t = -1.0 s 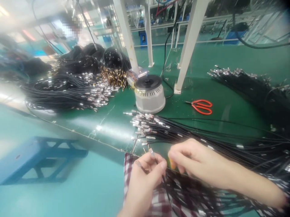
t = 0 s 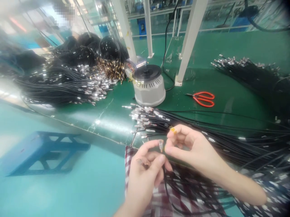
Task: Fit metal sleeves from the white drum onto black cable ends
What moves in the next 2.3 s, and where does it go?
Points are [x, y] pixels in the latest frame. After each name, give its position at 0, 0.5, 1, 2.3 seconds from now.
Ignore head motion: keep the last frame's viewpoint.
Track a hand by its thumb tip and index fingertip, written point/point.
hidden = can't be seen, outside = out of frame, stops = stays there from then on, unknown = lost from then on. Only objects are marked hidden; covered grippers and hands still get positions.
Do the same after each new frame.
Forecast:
left hand: [163, 152]/[160, 144] [165, 154]/[164, 144] [165, 154]/[165, 145] [166, 151]/[166, 159]
right hand: [165, 149]/[169, 140] [167, 149]/[171, 141] [167, 150]/[172, 142] [165, 148]/[178, 140]

